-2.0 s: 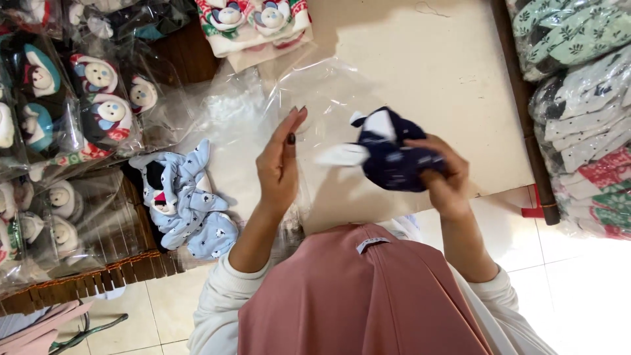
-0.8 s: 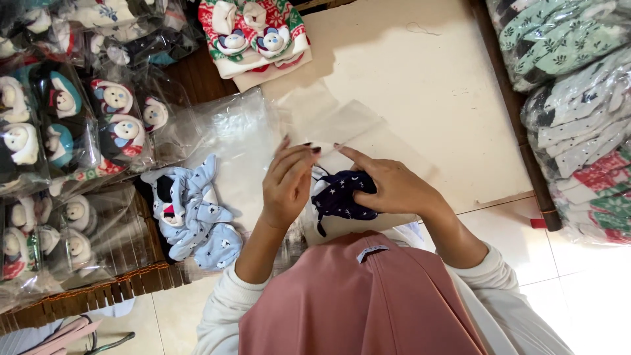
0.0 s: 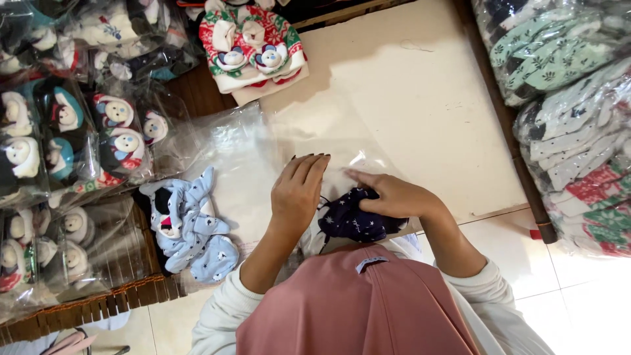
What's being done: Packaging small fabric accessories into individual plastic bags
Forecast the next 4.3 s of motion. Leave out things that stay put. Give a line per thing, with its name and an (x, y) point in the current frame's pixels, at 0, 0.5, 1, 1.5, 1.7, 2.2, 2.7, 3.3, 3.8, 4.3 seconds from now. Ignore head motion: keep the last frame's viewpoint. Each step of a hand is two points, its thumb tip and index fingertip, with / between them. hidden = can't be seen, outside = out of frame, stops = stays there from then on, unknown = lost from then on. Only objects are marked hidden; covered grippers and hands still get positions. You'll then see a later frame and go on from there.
navy and white baby hat and booties set: (357, 215) (384, 190) (351, 187) (359, 183) (384, 158) (361, 149) (354, 157) (349, 168) (349, 176) (355, 173)
clear plastic bag: (330, 143) (326, 136) (326, 134) (345, 144) (343, 127) (337, 134) (340, 138) (340, 148) stops
left hand: (321, 168)/(327, 156) (332, 172)/(314, 147) (316, 160)/(316, 142) (331, 171)/(339, 158) (326, 169)/(342, 153) (337, 176)/(347, 147) (333, 173)/(345, 147) (325, 184)/(315, 162) (325, 194)/(330, 180) (318, 185)/(321, 178)
right hand: (362, 203)/(343, 171) (415, 186)/(401, 170) (371, 204)/(358, 179) (377, 194)/(369, 168) (410, 160)/(407, 137) (366, 169)/(372, 146) (355, 183)/(370, 144) (378, 168)/(381, 154) (383, 176)/(396, 178) (317, 221)/(322, 184)

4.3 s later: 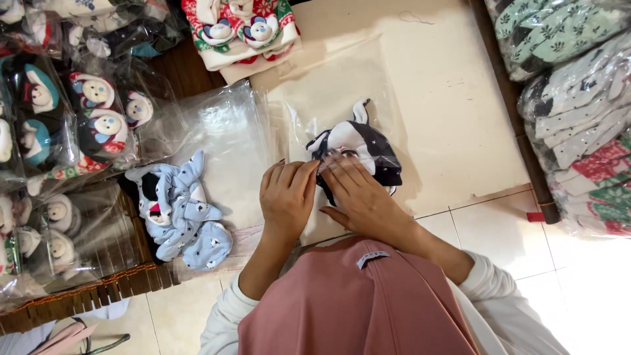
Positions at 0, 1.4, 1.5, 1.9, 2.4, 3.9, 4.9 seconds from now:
navy and white baby hat and booties set: (355, 156) (350, 151) (348, 151) (350, 146) (348, 147) (336, 125) (334, 127)
left hand: (316, 169)/(319, 162) (326, 185)/(326, 169) (322, 184)/(326, 169) (318, 182)/(325, 171) (314, 177)/(317, 167) (285, 189)/(290, 170) (285, 165)/(301, 167)
right hand: (315, 208)/(320, 169) (376, 193)/(387, 151) (387, 195)/(386, 162) (393, 165)/(396, 165) (390, 167)/(391, 167) (429, 156)/(428, 148) (397, 161)/(392, 162)

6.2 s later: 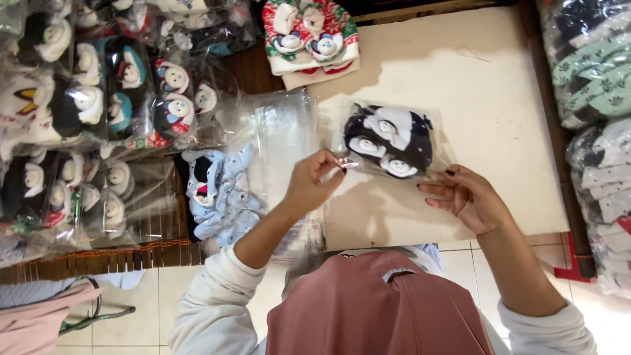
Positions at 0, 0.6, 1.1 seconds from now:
navy and white baby hat and booties set: (387, 139) (398, 164) (187, 166)
clear plastic bag: (389, 141) (401, 163) (188, 169)
left hand: (347, 161)/(348, 152) (323, 180)/(332, 166) (189, 218)/(174, 203)
right hand: (443, 173)/(444, 172) (446, 192)/(463, 202) (384, 189)/(375, 170)

